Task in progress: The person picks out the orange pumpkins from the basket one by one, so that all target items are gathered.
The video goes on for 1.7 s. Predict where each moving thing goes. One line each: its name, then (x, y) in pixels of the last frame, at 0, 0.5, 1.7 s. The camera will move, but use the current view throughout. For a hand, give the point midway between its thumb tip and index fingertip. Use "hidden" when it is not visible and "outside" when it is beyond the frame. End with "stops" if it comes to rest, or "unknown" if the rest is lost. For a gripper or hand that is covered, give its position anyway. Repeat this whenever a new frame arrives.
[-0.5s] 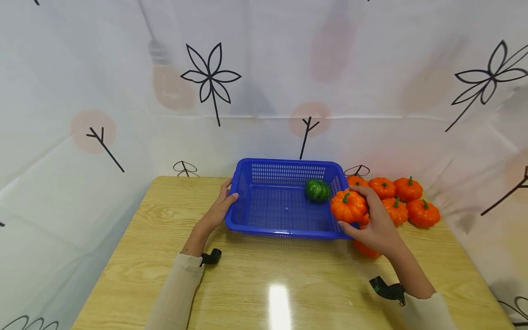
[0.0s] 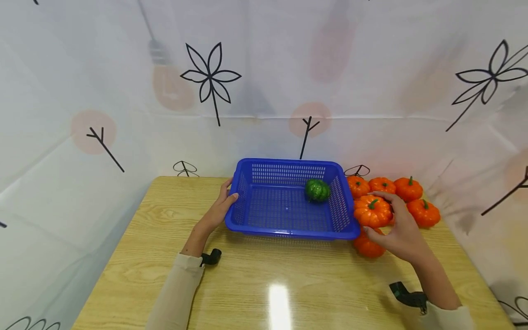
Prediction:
orange toy pumpkin: (373, 212) (390, 217) (403, 240)
right hand: (381, 213) (397, 218) (414, 243)

